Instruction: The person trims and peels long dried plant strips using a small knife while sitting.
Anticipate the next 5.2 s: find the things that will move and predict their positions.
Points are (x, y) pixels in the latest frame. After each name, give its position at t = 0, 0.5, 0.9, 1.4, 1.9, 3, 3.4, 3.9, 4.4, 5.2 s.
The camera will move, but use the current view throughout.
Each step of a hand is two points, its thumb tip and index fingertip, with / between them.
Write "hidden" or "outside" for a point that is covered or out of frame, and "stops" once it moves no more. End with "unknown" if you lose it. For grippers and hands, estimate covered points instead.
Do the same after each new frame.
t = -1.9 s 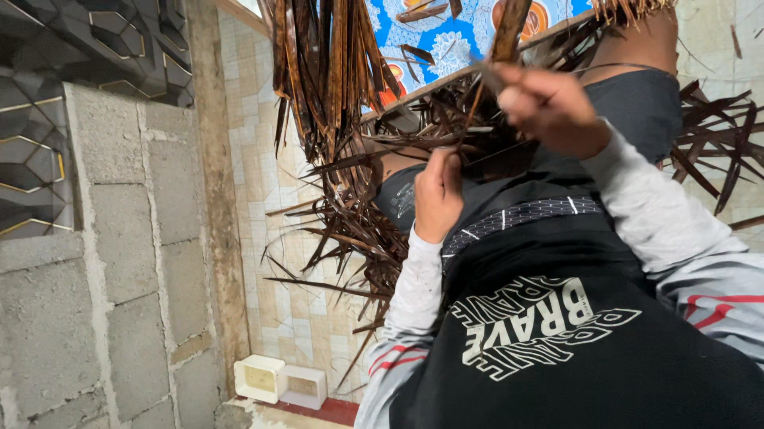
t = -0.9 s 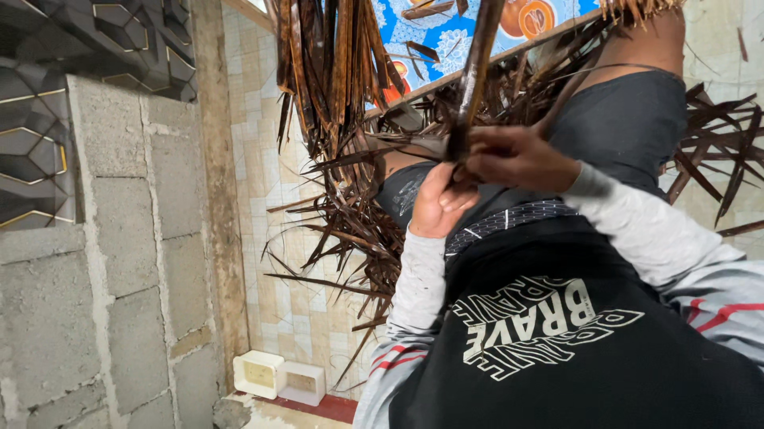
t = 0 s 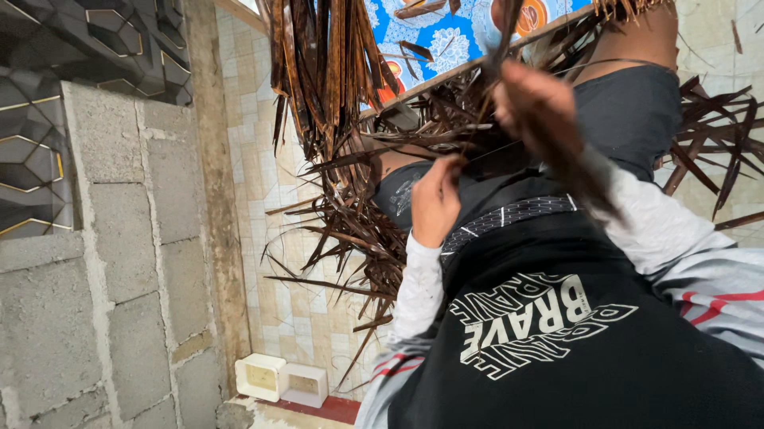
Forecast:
small knife: (493, 68) (504, 66) (473, 86) (509, 66) (480, 105) (487, 97) (480, 103) (431, 164) (430, 171) (500, 71)
dried palm leaf strip: (487, 98) (493, 105) (476, 119) (486, 121) (481, 110) (457, 135) (450, 143) (455, 124) (450, 126) (484, 122)
left hand: (447, 173)/(464, 160) (452, 167)/(459, 153) (458, 154)/(464, 137) (456, 164)/(463, 153) (454, 165)/(462, 144) (432, 177)/(434, 170) (433, 178)/(437, 169) (435, 175)/(439, 166) (439, 177)/(445, 170) (443, 181)/(448, 174)
right hand: (511, 75)/(485, 76) (506, 79)/(506, 87) (481, 110)/(489, 109) (505, 90)/(491, 75) (486, 123)/(468, 95) (497, 121)/(462, 94) (494, 120)/(458, 106) (458, 176)/(434, 158) (451, 184)/(430, 153) (506, 97)/(491, 87)

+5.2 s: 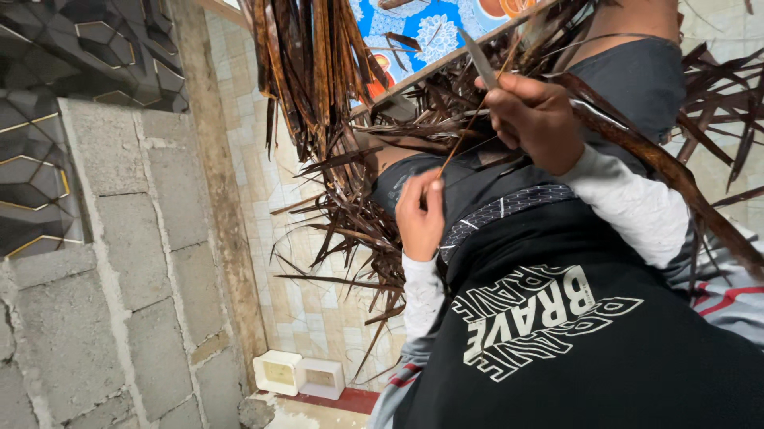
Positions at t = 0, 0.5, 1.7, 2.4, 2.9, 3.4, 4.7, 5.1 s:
small knife: (483, 67) (496, 58) (463, 88) (418, 129) (418, 151) (433, 138) (487, 47) (471, 93)
dried palm leaf strip: (472, 119) (481, 116) (472, 121) (451, 115) (444, 110) (453, 111) (480, 107) (465, 112)
left hand: (434, 181)/(440, 173) (436, 175)/(447, 160) (451, 169)/(449, 150) (434, 160)/(437, 148) (438, 163)/(444, 163) (447, 148)/(453, 147) (462, 151)/(467, 146) (449, 157)/(459, 158)
right hand: (491, 94)/(476, 83) (499, 90)/(499, 71) (471, 110)/(469, 106) (451, 155)/(440, 131) (444, 166)/(430, 147) (457, 154)/(441, 136) (498, 70)/(475, 60) (477, 97)/(464, 102)

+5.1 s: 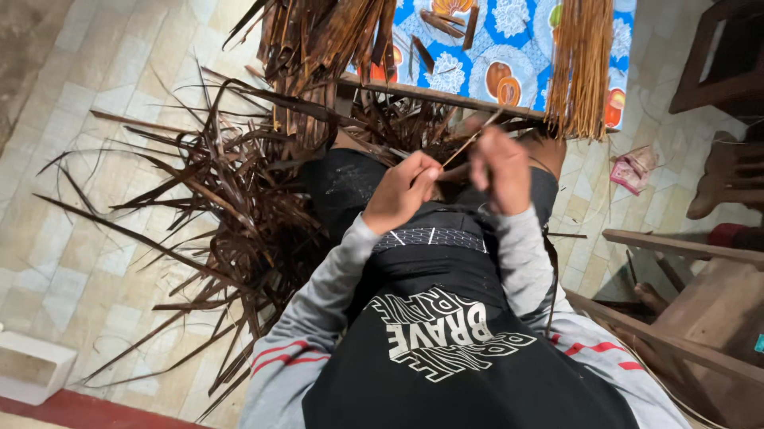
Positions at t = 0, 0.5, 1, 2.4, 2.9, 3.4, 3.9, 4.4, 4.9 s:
small knife: (483, 129) (445, 137) (489, 128) (461, 193) (472, 201) (491, 183) (493, 176) (479, 173) (508, 159)
dried palm leaf strip: (470, 141) (474, 132) (465, 145) (485, 120) (486, 133) (479, 167) (471, 175) (493, 137) (481, 162)
left hand: (435, 168)/(438, 174) (432, 164)/(437, 161) (436, 169)/(441, 164) (448, 169)/(448, 169) (450, 174)/(454, 179) (452, 184)/(451, 193) (444, 194)/(446, 202) (460, 166)/(460, 172) (439, 184)/(441, 188)
right hand: (488, 135)/(471, 132) (452, 162)/(448, 133) (490, 134)/(479, 119) (463, 206)/(454, 153) (477, 208)/(459, 151) (489, 178)/(484, 144) (491, 182)/(487, 150) (473, 177)/(478, 147) (504, 165)/(502, 136)

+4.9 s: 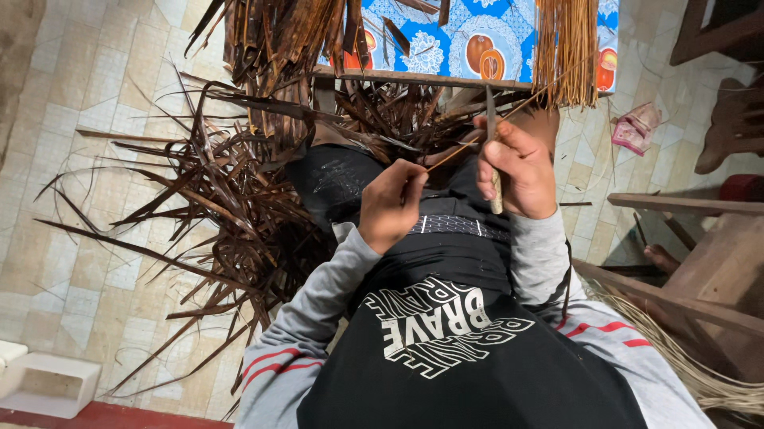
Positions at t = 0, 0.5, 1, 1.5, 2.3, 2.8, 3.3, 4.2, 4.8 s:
small knife: (492, 141) (476, 150) (528, 125) (528, 116) (518, 114) (501, 124) (498, 132) (478, 151) (446, 165)
dried palm leaf strip: (463, 147) (493, 123) (484, 127) (482, 121) (479, 122) (477, 123) (472, 136) (451, 145) (455, 121)
left hand: (423, 173)/(425, 178) (460, 146)/(459, 147) (445, 154)/(443, 156) (453, 139)/(450, 144) (446, 137)/(446, 140) (445, 138)/(453, 149) (444, 148)/(450, 165) (434, 148)/(437, 165) (425, 139)/(431, 157)
right hand: (488, 147)/(483, 117) (471, 160)/(470, 133) (528, 109)/(519, 84) (525, 108)/(515, 86) (516, 105)/(503, 87) (499, 122)/(493, 90) (495, 132)/(492, 100) (473, 150)/(469, 118) (441, 172)/(436, 141)

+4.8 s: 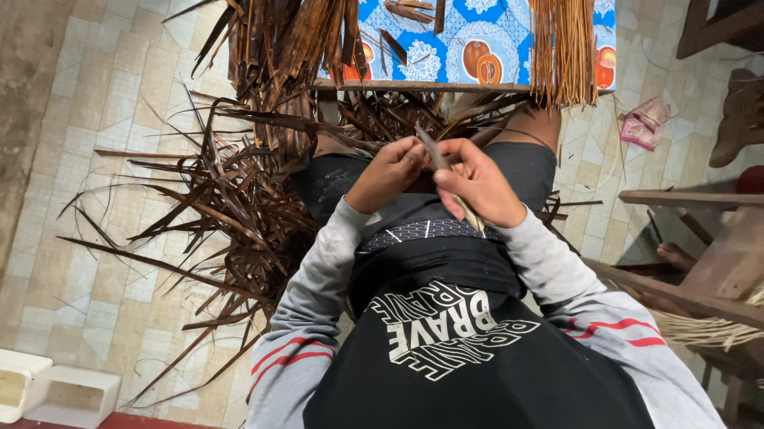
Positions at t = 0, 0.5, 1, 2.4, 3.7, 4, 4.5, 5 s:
small knife: (444, 169) (522, 141) (519, 134) (489, 155) (458, 158) (509, 124) (471, 132) (461, 139)
dried palm leaf strip: (451, 126) (449, 122) (444, 136) (462, 132) (443, 111) (439, 125) (435, 127) (429, 124)
left hand: (424, 145)/(430, 163) (411, 151)/(416, 167) (408, 164)/(410, 177) (440, 162)/(441, 159) (431, 137)/(435, 136) (426, 154)/(432, 158) (427, 148)/(429, 140) (422, 147)/(423, 140)
right hand: (439, 177)/(433, 146) (520, 119)/(500, 84) (522, 123)/(495, 80) (492, 137)/(467, 117) (454, 155)/(444, 118) (503, 105)/(507, 57) (466, 124)/(462, 89) (455, 125)/(452, 89)

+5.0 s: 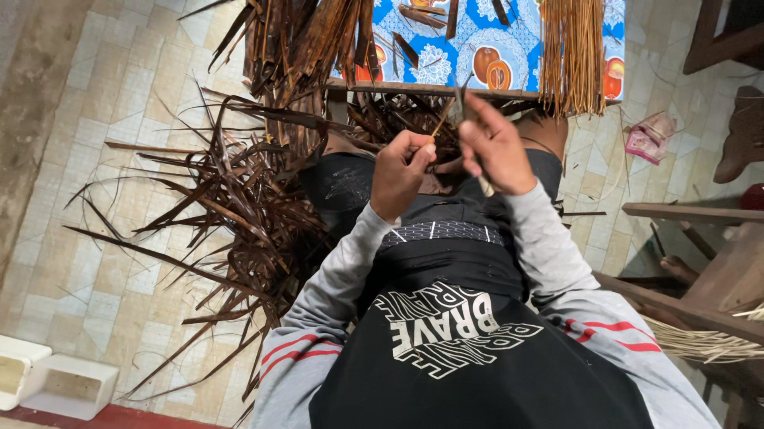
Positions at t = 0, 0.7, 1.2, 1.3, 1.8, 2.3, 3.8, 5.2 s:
small knife: (470, 141) (472, 144) (457, 150) (447, 161) (451, 167) (458, 152) (486, 137) (524, 120)
dried palm leaf strip: (439, 124) (438, 126) (438, 127) (438, 133) (447, 134) (439, 142) (447, 133) (443, 124)
left hand: (431, 147)/(433, 140) (429, 148)/(430, 144) (431, 148)/(433, 144) (430, 150)/(434, 150) (436, 157)/(435, 155) (431, 158)/(430, 154) (422, 158)/(426, 157) (416, 150)/(418, 155)
right hand: (466, 126)/(463, 90) (468, 136)/(469, 94) (459, 154)/(450, 118) (443, 166)/(435, 126) (449, 171)/(434, 140) (456, 152)/(444, 131) (482, 119)/(468, 93) (525, 98)/(500, 78)

